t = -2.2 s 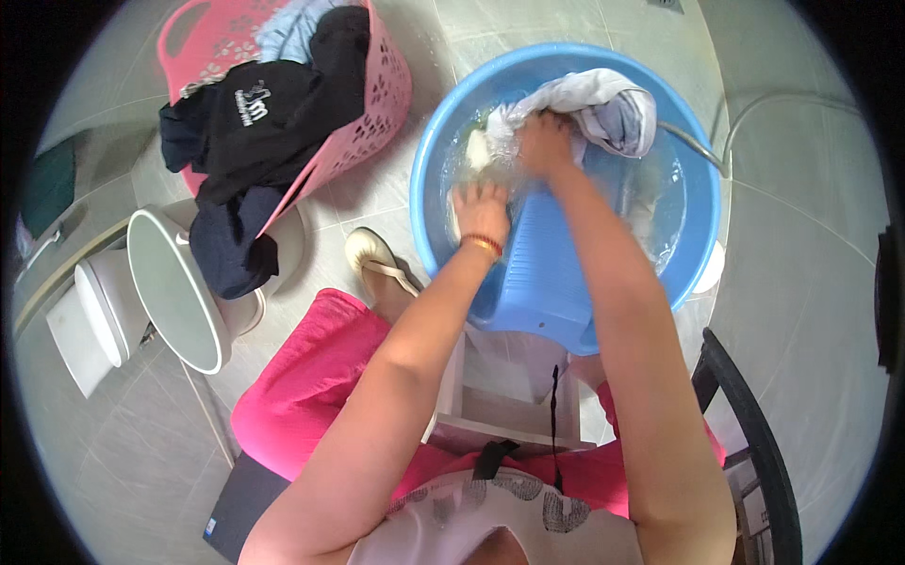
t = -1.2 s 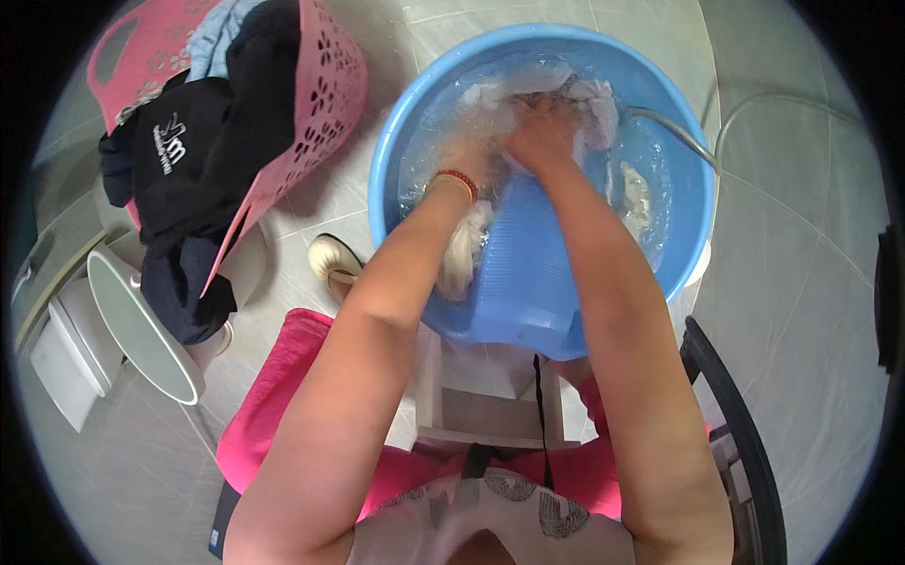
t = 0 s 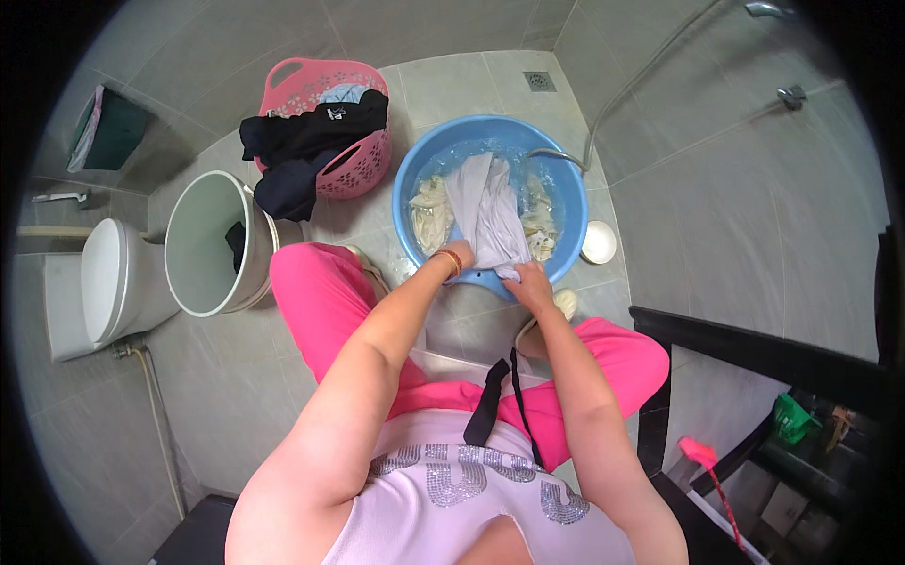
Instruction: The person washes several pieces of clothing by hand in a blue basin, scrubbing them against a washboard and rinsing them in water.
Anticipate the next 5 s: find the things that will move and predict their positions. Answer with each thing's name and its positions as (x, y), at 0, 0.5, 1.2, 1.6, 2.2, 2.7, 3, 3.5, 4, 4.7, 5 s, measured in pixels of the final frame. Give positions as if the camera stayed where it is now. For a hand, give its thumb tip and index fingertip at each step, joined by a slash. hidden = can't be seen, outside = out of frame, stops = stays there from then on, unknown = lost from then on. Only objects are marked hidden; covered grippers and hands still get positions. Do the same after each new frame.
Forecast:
pale lavender garment: (488, 212) (519, 227) (514, 211) (500, 223) (498, 227) (498, 220) (500, 227) (520, 194) (506, 224) (486, 227) (499, 232)
left hand: (464, 257)/(460, 261) (485, 217)/(486, 219) (496, 148)/(488, 127) (479, 274)/(471, 261) (475, 198)/(478, 196) (516, 253)/(510, 230) (486, 204)/(489, 200) (500, 135)/(519, 131) (496, 243)/(482, 234) (486, 226)/(489, 232) (462, 197)/(461, 189)
right hand: (505, 281)/(510, 271) (542, 288)/(548, 275) (549, 174)/(565, 143) (525, 275)/(532, 271) (530, 238)/(536, 236) (514, 229)/(517, 234) (525, 263)/(523, 262) (580, 204)/(578, 190) (500, 272)/(512, 247) (513, 258)/(527, 244) (575, 208)/(569, 206)

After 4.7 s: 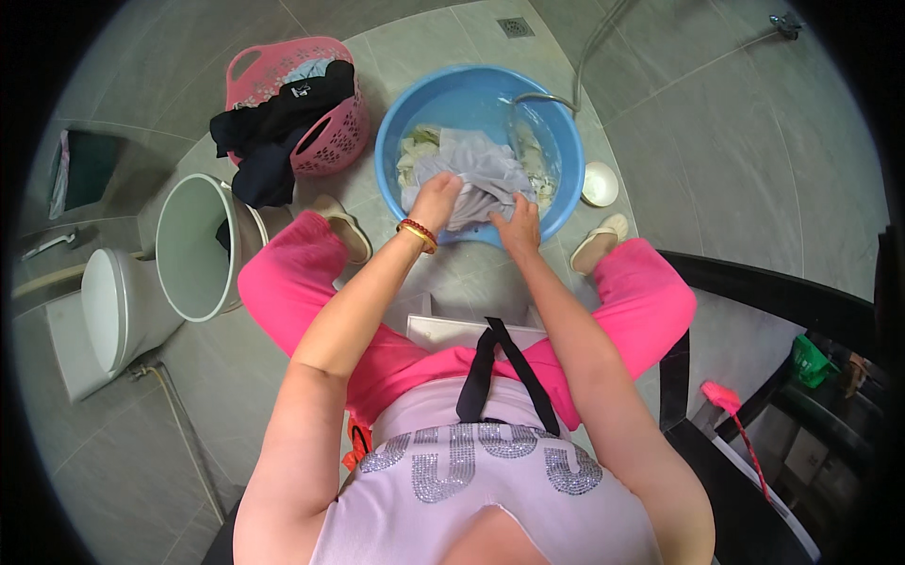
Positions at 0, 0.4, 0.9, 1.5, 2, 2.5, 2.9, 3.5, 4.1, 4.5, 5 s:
pale lavender garment: (474, 178) (487, 181) (496, 50) (476, 129) (483, 130) (473, 125) (495, 69) (514, 62) (500, 148) (561, 53) (498, 195)
left hand: (473, 176)/(477, 183) (440, 148)/(438, 141) outside (447, 135)/(446, 119) (455, 142)/(452, 140) (414, 135)/(413, 135) (465, 16)/(468, 22) (516, 2)/outside (477, 124)/(476, 125) outside (483, 215)/(487, 194)
right hand: (507, 208)/(521, 192) (568, 148)/(561, 147) outside (507, 136)/(509, 115) (476, 128)/(471, 117) (519, 147)/(510, 138) (563, 29)/(546, 25) outside (557, 136)/(550, 131) outside (504, 225)/(504, 211)

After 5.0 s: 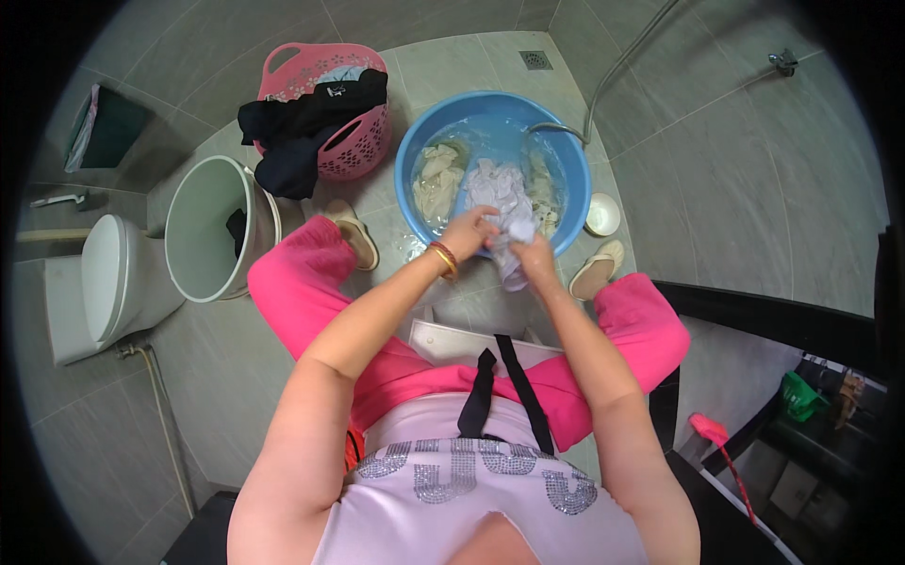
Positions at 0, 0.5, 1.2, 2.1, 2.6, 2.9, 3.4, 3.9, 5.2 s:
pale lavender garment: (503, 212) (594, 63) (497, 206) (488, 206) (481, 213) (485, 206) stops
left hand: (488, 229)/(493, 210) (550, 162)/(522, 96) (478, 267)/(476, 252) (465, 219)/(459, 228) (468, 247)/(452, 250) (474, 239)/(459, 243) (480, 236)/(464, 237) (471, 271)/(469, 268) (453, 227)/(445, 229)
right hand: (507, 241)/(508, 227) outside (555, 177)/(569, 175) (601, 238)/(597, 238) (593, 232)/(595, 229) (589, 230)/(591, 230) (603, 224)/(604, 222) (519, 216)/(516, 210) (480, 228)/(481, 218)

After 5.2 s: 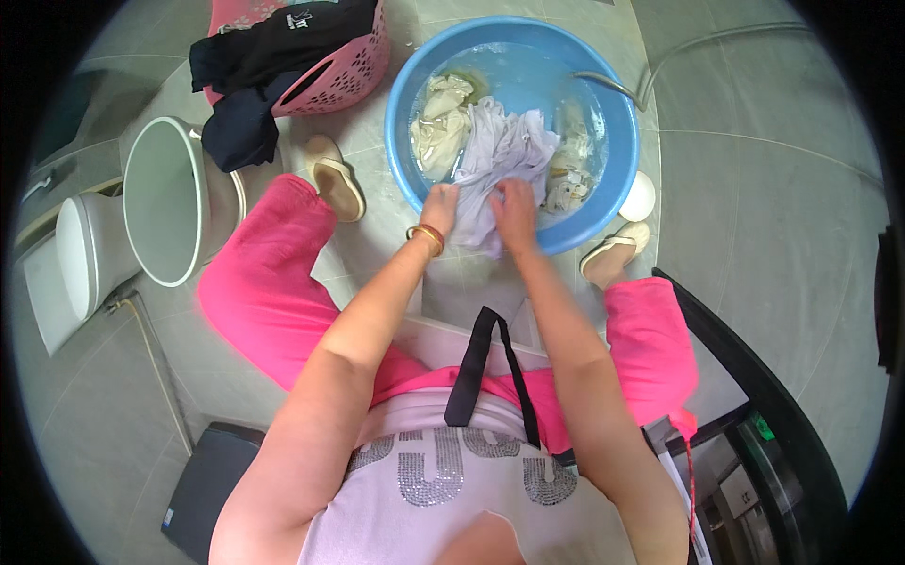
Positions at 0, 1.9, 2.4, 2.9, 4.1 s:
pale lavender garment: (499, 167) (497, 207) (506, 179) (512, 172) (507, 166)
left hand: (457, 189)/(448, 186) (496, 199)/(503, 179) (502, 174)/(504, 158) (509, 159)/(505, 146) (510, 145)/(499, 145)
right hand: (491, 197)/(494, 187) (504, 193)/(511, 192) (511, 162)/(520, 153) (520, 154)/(527, 151) (515, 156)/(520, 154)

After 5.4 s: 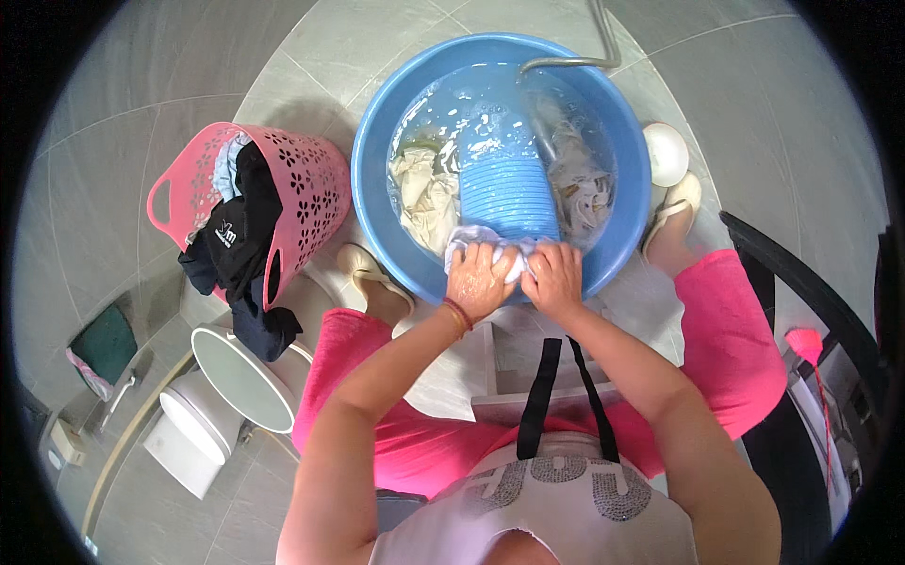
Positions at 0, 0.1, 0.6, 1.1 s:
pale lavender garment: (503, 254) (510, 225) (511, 214) (509, 243)
left hand: (514, 275)/(512, 244) (502, 213)/(492, 197) (510, 212)/(498, 204) (513, 238)/(506, 215)
right hand: (522, 253)/(529, 243) (509, 199)/(516, 189) (509, 178)/(518, 176) (520, 218)/(527, 213)

